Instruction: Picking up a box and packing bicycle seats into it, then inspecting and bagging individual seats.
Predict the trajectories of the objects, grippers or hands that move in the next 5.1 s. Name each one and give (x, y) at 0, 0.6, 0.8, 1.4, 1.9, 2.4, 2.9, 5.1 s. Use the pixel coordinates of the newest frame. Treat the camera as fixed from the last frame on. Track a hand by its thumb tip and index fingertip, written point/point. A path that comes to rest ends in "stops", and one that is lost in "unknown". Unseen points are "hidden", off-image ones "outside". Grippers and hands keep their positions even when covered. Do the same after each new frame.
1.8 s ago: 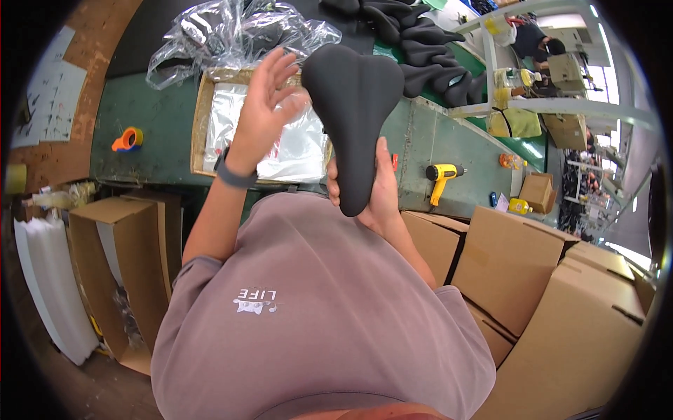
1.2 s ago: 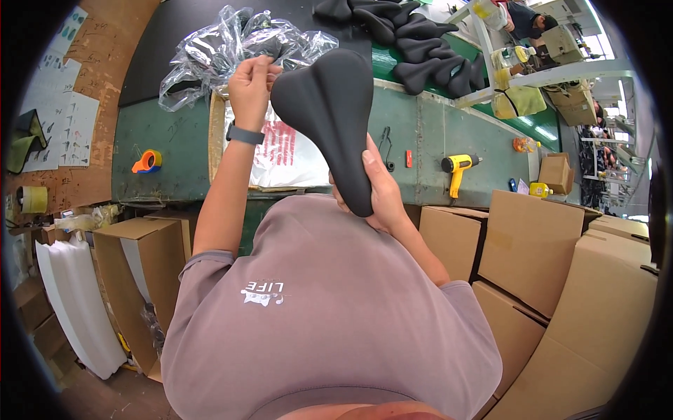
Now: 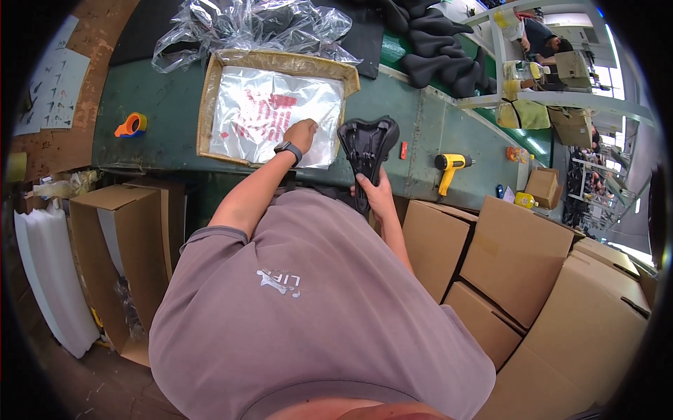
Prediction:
black bicycle seat: (368, 153) (326, 124) (308, 111) (329, 44) (239, 0) outside hidden hidden
clear plastic bag: (276, 115) (279, 106) (269, 104) (352, 11) outside outside hidden hidden
black bicycle seat: (423, 68) (423, 68) (423, 68) (423, 68) (423, 68) (423, 68) (435, 140) (333, 94)
clear plastic bag: hidden hidden hidden (278, 107) (278, 107) (278, 107) (278, 107) (280, 141)
left hand: (314, 126)/(314, 128) (257, 91)/(265, 95) (269, 97)/(269, 101) (304, 99)/(306, 94) (233, 22)/(222, 28) (311, 57)/(301, 34) (417, 144)/(419, 99) (275, 128)/(265, 114)
right hand: (357, 175)/(364, 162) (331, 155)/(345, 126) (319, 147)/(330, 116) (337, 98)/(339, 74) (368, 89)/(367, 84) (413, 76)/(435, 66) (472, 122)/(473, 109) (336, 138)/(324, 125)

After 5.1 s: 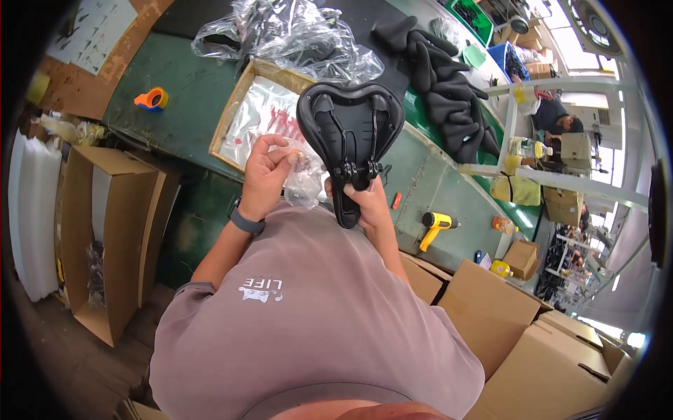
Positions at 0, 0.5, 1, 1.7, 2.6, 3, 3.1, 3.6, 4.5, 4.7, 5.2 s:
black bicycle seat: (350, 139) (422, 144) (402, 132) (366, 11) (366, 11) (366, 11) (366, 11) (366, 11) hidden hidden hidden
clear plastic bag: (301, 173) (365, 120) (462, 75) (428, 47) (428, 47) (428, 47) (428, 47) (428, 47) hidden hidden hidden
black bicycle seat: hidden hidden hidden (434, 70) (450, 139) (403, 174) (409, 180) (393, 197) (366, 193) (361, 190) (366, 193)
black metal roller tool: (382, 175) (382, 175) (382, 175) (382, 175) hidden hidden hidden hidden (383, 177) (410, 178) (387, 198)
left hand: (293, 156)/(287, 140) (305, 112)/(310, 101) (402, 162)/(398, 159) (320, 42)/(317, 18) (411, 237)/(438, 218) (434, 95)/(432, 84) (424, 102)/(424, 79) (388, 179)/(389, 144) (369, 199)/(364, 204) (367, 194)/(364, 200) (352, 198)/(374, 213)
right hand: (344, 181)/(337, 167) (413, 187)/(396, 156) (400, 136)/(404, 133) (415, 56)/(434, 46) (451, 181)/(416, 157) (421, 211)/(375, 226) (424, 221)/(376, 233) (412, 232)/(365, 247) (372, 184)/(384, 187) (399, 177)/(409, 183) (385, 195)/(393, 204)

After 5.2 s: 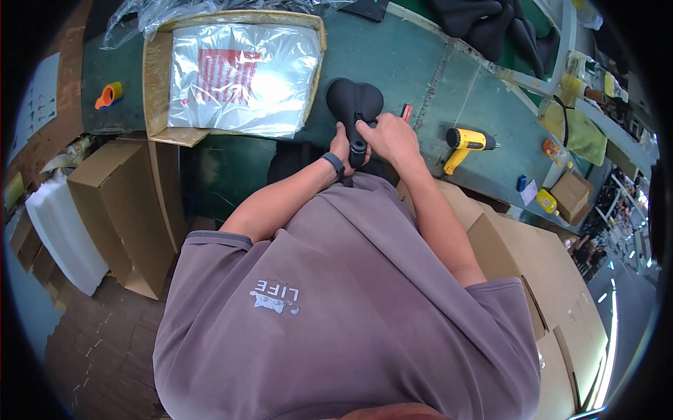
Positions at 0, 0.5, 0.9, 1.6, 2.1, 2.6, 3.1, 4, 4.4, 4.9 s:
black bicycle seat: (354, 111) (355, 114) (353, 114) (357, 112) (355, 111) (354, 108) (355, 109) (337, 104) (311, 120) (280, 152)
black metal roller tool: (360, 132) (362, 126) (361, 110) (361, 129) (361, 122) (355, 123) (353, 138) (384, 64) (403, 60) (403, 60)
left hand: (336, 121)/(367, 136) (339, 125)/(364, 142) (339, 124)/(365, 143) (340, 123)/(365, 139) (339, 123)/(365, 140) (337, 120)/(363, 136) (339, 120)/(363, 129) (306, 116)/(331, 138) (264, 127)/(291, 154) (228, 136)/(244, 173)
right hand: (363, 124)/(382, 131) (358, 110)/(379, 117) (358, 96)/(377, 102) (360, 114)/(380, 120) (363, 109)/(382, 114) (360, 107)/(376, 113) (362, 123)/(377, 130) (392, 57)/(396, 51) (324, 138)/(372, 83) (320, 155)/(336, 138)

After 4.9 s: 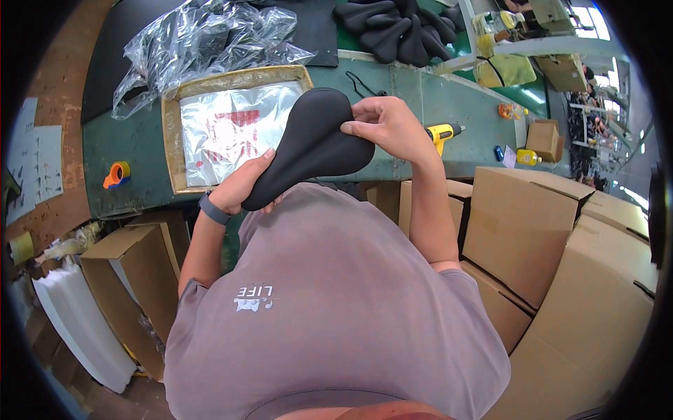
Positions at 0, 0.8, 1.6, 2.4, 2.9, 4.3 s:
black bicycle seat: (314, 144) (356, 164) (357, 163) (352, 165) (353, 165) (391, 116)
left hand: (269, 146)/(284, 179) (357, 159)/(347, 147) (365, 165)/(362, 145) (361, 166)/(359, 149) (359, 166)/(359, 145) (360, 158)/(354, 114)
right hand: (347, 128)/(352, 120) (376, 167)/(374, 160) (366, 171)/(368, 166) (359, 171)/(367, 167) (363, 174)/(363, 168) (441, 154)/(410, 124)

